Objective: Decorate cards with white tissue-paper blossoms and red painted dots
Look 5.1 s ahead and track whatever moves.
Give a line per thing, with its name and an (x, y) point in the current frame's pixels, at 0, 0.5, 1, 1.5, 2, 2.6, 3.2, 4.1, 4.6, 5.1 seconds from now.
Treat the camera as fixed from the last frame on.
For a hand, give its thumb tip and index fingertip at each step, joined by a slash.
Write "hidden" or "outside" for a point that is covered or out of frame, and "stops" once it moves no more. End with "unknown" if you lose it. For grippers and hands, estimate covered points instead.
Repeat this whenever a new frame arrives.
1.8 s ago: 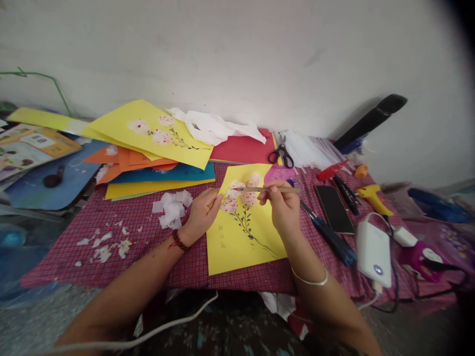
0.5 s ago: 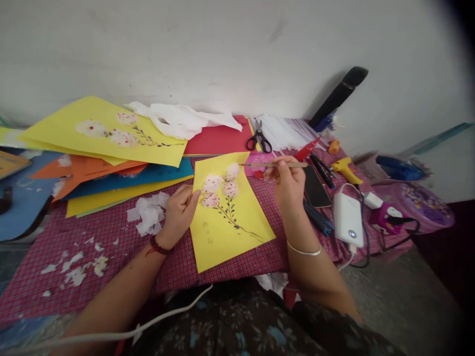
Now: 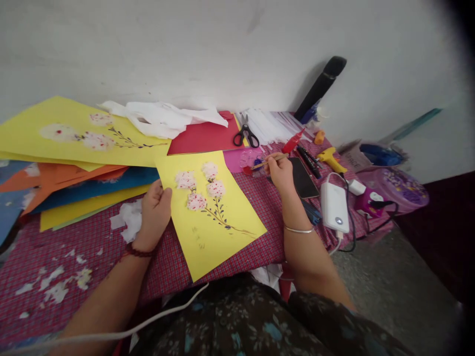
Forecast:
thin wooden paintbrush: (267, 162) (248, 165) (228, 179) (226, 179) (233, 174) (235, 173) (233, 176) (276, 157) (269, 161) (273, 158)
left hand: (174, 188)/(175, 180) (176, 188)/(181, 191) (180, 191)/(186, 188) (181, 192)/(187, 193) (181, 192)/(187, 191) (182, 192)/(188, 190) (182, 192)/(188, 191) (178, 190)/(179, 188) (177, 188)/(175, 186) (175, 187)/(172, 182)
right hand: (268, 157)/(266, 160) (253, 162)/(250, 163) (230, 178)/(226, 178) (230, 176)/(226, 178) (237, 170)/(232, 173) (240, 169)/(235, 172) (234, 171)/(229, 174) (286, 146)/(277, 155) (270, 153)/(266, 160) (277, 149)/(272, 157)

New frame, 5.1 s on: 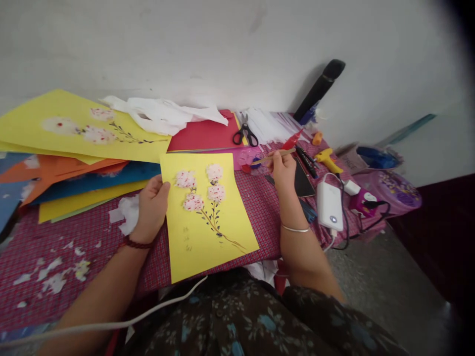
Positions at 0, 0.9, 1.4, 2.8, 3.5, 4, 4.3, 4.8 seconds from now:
yellow card with four tissue blossoms: (206, 212) (208, 211) (208, 212) (211, 210) (212, 212) (213, 213) (216, 213) (214, 217)
thin wooden paintbrush: (271, 157) (240, 168) (226, 176) (227, 177) (232, 174) (230, 178) (229, 178) (244, 166)
left hand: (174, 183)/(171, 178) (172, 182)/(177, 185) (172, 185)/(173, 194) (174, 183)/(180, 182) (179, 184)/(181, 180) (181, 186)/(184, 183) (181, 187)/(182, 182) (172, 182)/(177, 174)
right hand: (275, 148)/(270, 156) (248, 162)/(241, 166) (227, 176)/(221, 178) (229, 176)/(223, 178) (235, 173)/(228, 174) (229, 177)/(222, 180) (229, 177)/(222, 180) (252, 158)/(245, 163)

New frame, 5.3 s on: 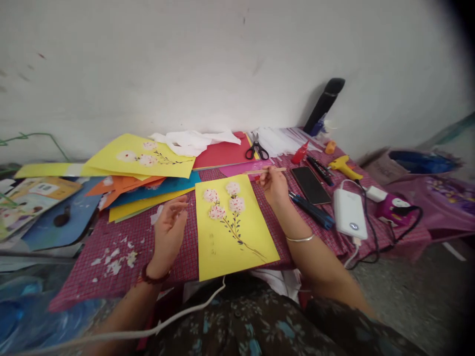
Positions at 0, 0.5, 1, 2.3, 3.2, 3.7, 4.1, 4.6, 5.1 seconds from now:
yellow card with four tissue blossoms: (232, 222) (232, 222) (231, 215) (210, 242) (186, 232) (190, 234) (195, 198) (193, 202) (211, 196)
thin wooden paintbrush: (266, 171) (272, 205) (275, 212) (278, 213) (276, 213) (274, 212) (303, 215) (282, 205) (274, 200)
left hand: (188, 212)/(187, 209) (190, 244)/(186, 238) (215, 228)/(219, 228) (187, 267)/(192, 255) (165, 262)/(166, 249) (168, 262)/(171, 250) (173, 229)/(178, 220) (174, 231)/(179, 225) (198, 227)/(198, 222)
right hand: (269, 163)/(266, 169) (279, 198)/(278, 203) (286, 207)/(283, 208) (288, 210)/(287, 214) (286, 212)/(287, 213) (285, 211)/(285, 211) (314, 221)/(314, 219) (293, 201)/(293, 207) (280, 192)/(282, 199)

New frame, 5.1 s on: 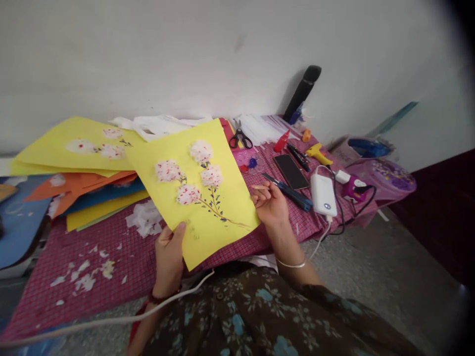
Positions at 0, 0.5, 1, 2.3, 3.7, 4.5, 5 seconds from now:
yellow card with four tissue blossoms: (197, 190) (198, 203) (202, 203) (207, 202) (210, 201) (212, 204) (215, 204)
thin wooden paintbrush: (261, 188) (273, 196) (238, 211) (224, 218) (229, 216) (228, 220) (237, 210)
left hand: (185, 223)/(183, 218) (187, 234)/(184, 231) (188, 237)/(188, 233) (188, 239)/(192, 235) (190, 241)/(195, 238) stops
right hand: (267, 180)/(269, 187) (286, 187)/(281, 195) (248, 213)/(240, 211) (231, 222)/(225, 223) (233, 214)/(223, 214) (231, 221)/(222, 219) (242, 208)/(235, 208)

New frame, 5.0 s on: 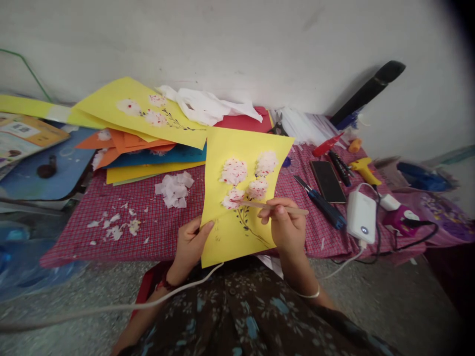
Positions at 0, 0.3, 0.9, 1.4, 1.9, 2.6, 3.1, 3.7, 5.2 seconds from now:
yellow card with four tissue blossoms: (242, 194) (239, 192) (237, 193) (238, 192) (225, 189) (230, 192) (234, 192) stops
thin wooden paintbrush: (271, 207) (272, 211) (269, 207) (265, 208) (334, 181) (295, 164) (282, 199) (264, 204) (262, 204)
left hand: (213, 223)/(216, 223) (212, 223)/(215, 222) (213, 223)/(215, 222) (214, 223)/(217, 222) (207, 221)/(206, 218) (211, 221)/(209, 218) (213, 221)/(213, 220) stops
right hand: (278, 206)/(269, 204) (279, 210)/(271, 208) (273, 207)/(265, 205) (269, 210)/(262, 206) (341, 181)/(330, 177) (293, 162)/(287, 162) (290, 201)/(281, 196) (263, 206)/(254, 203) (263, 205)/(256, 203)

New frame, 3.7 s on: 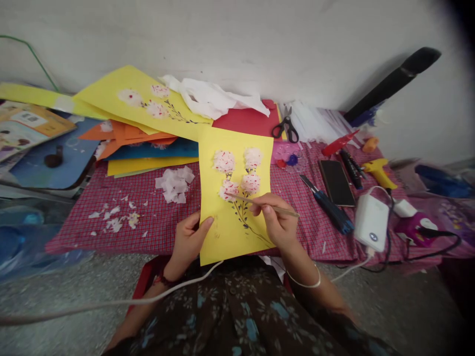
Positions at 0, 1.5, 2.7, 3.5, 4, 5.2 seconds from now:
yellow card with four tissue blossoms: (236, 192) (237, 190) (234, 191) (223, 191) hidden (230, 194)
thin wooden paintbrush: (264, 205) (263, 204) (275, 199) (335, 155) (311, 161) (293, 178)
left hand: (213, 219)/(215, 217) (214, 219)/(215, 218) (213, 219)/(213, 216) (207, 220)/(202, 217) unknown
right hand: (263, 207)/(254, 203) (264, 206)/(256, 203) (278, 197)/(270, 196) (337, 150)/(323, 155) (312, 156)/(303, 161) (299, 175)/(286, 179)

